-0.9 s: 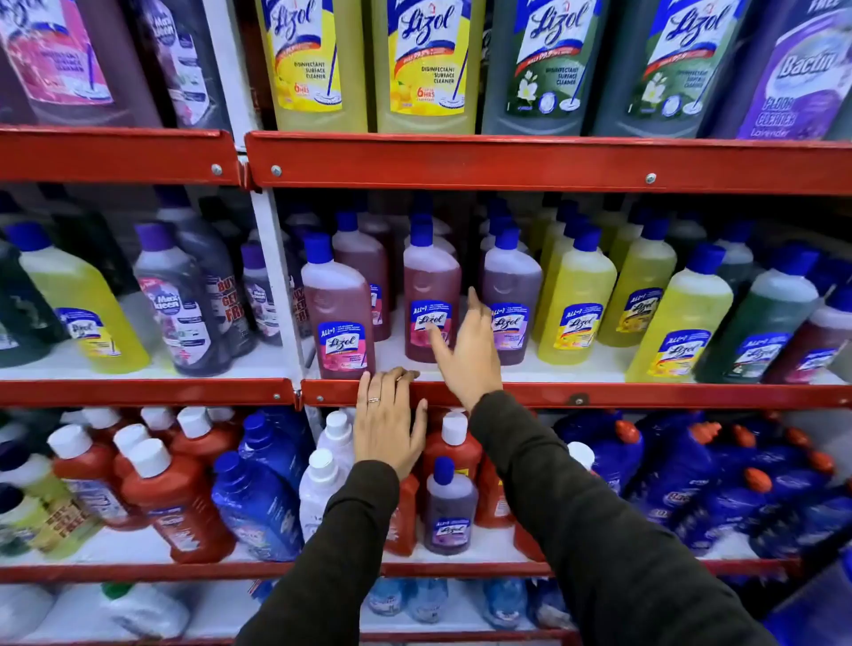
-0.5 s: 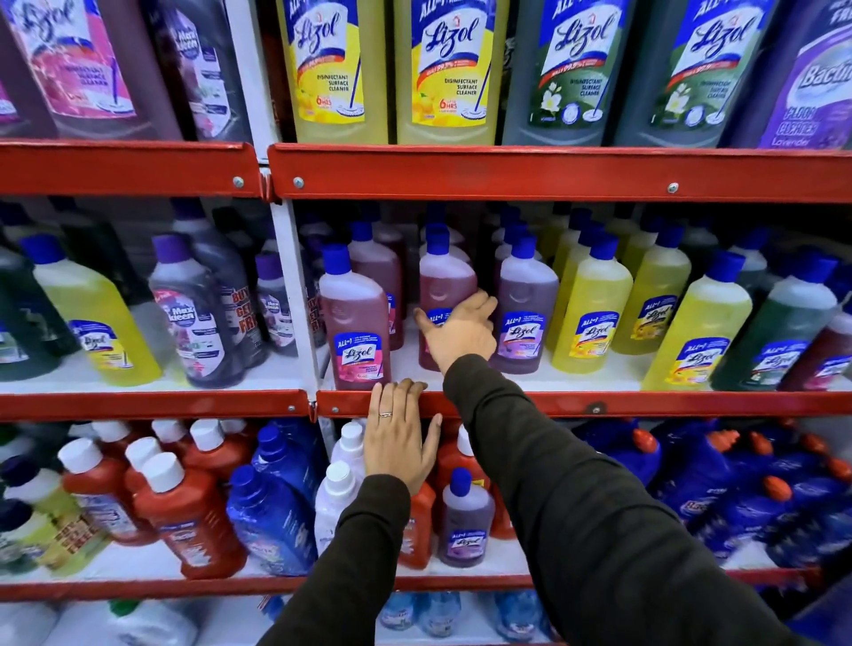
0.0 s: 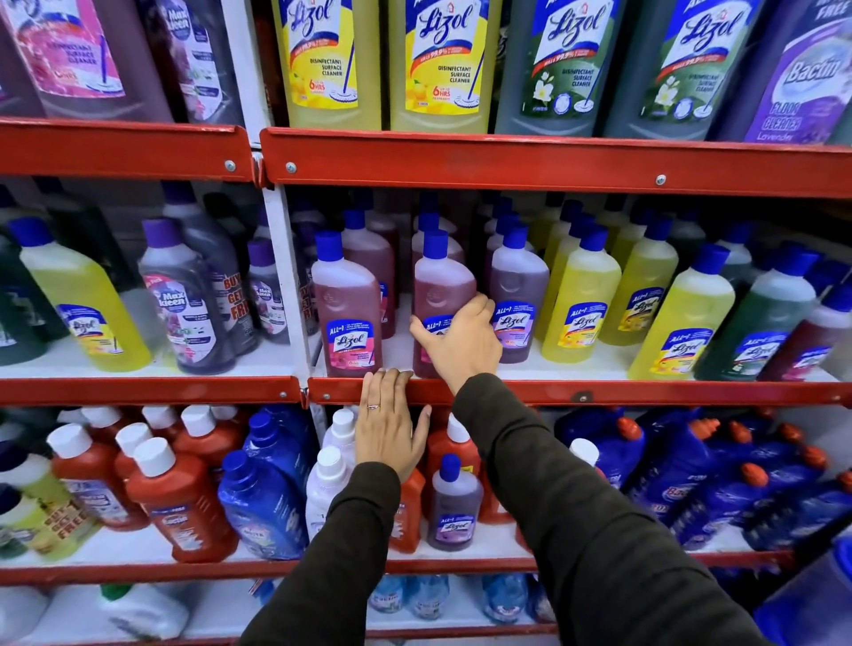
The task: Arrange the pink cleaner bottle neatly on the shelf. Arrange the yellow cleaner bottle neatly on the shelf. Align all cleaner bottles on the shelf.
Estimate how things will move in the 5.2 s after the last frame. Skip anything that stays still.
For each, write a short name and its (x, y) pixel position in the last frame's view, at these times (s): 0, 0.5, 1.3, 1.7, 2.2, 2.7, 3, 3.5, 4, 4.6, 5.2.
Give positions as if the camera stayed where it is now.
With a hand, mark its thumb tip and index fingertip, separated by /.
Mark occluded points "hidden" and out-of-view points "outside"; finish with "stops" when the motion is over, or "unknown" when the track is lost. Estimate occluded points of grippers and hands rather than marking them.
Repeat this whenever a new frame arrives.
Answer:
purple Lizol bottle with blue cap: (515, 298) (515, 298) (515, 297) (521, 312) stops
yellow Lizol bottle with blue cap: (582, 300) (582, 300) (582, 300) (582, 300) (582, 300) (583, 294) (586, 300) (600, 315) stops
left hand: (423, 406)/(399, 381) (423, 406)/(398, 382) (422, 405)/(399, 381) (423, 405)/(399, 381) (425, 404)/(399, 384) (426, 404)/(399, 382) (427, 404)/(398, 384) (427, 404)/(398, 384) (474, 409)/(437, 374) (627, 340)/(585, 316) (602, 352)/(580, 326)
right hand: (413, 316)/(473, 301) (414, 323)/(472, 308) (483, 313)/(549, 289) (491, 330)/(562, 300) (535, 313)/(592, 299) (552, 313)/(617, 298) (555, 320)/(619, 306) (568, 336)/(636, 320) (593, 334)/(634, 322) (630, 336)/(610, 323) (658, 347)/(648, 328)

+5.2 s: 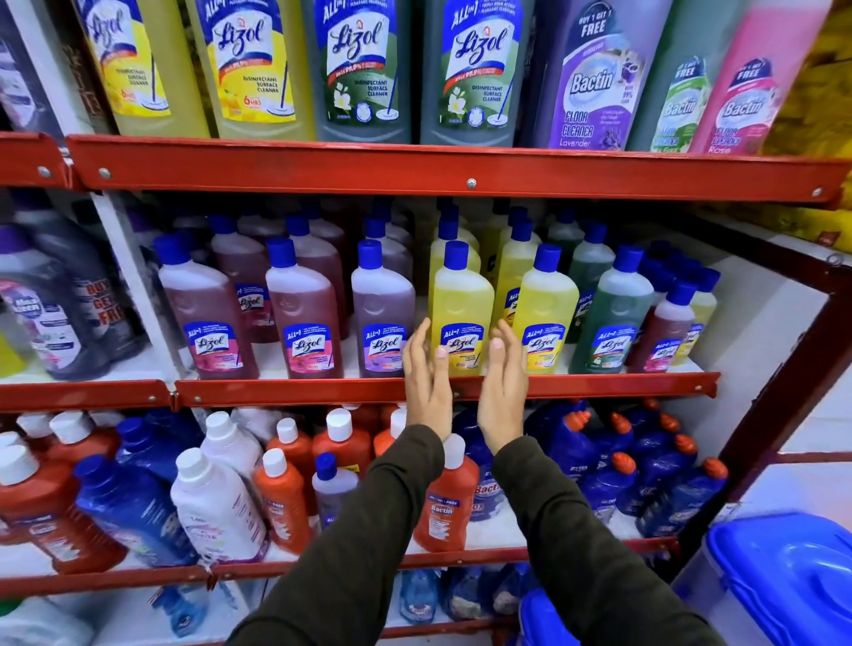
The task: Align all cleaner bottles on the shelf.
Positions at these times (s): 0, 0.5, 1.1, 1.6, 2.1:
left hand: (441, 347)/(429, 323) (358, 328)/(349, 302) (352, 326)/(347, 297) (270, 333)/(260, 304) (257, 326)/(255, 297)
right hand: (498, 341)/(499, 324) (408, 327)/(416, 307) (411, 330)/(414, 309) (318, 345)/(337, 322) (304, 336)/(330, 318)

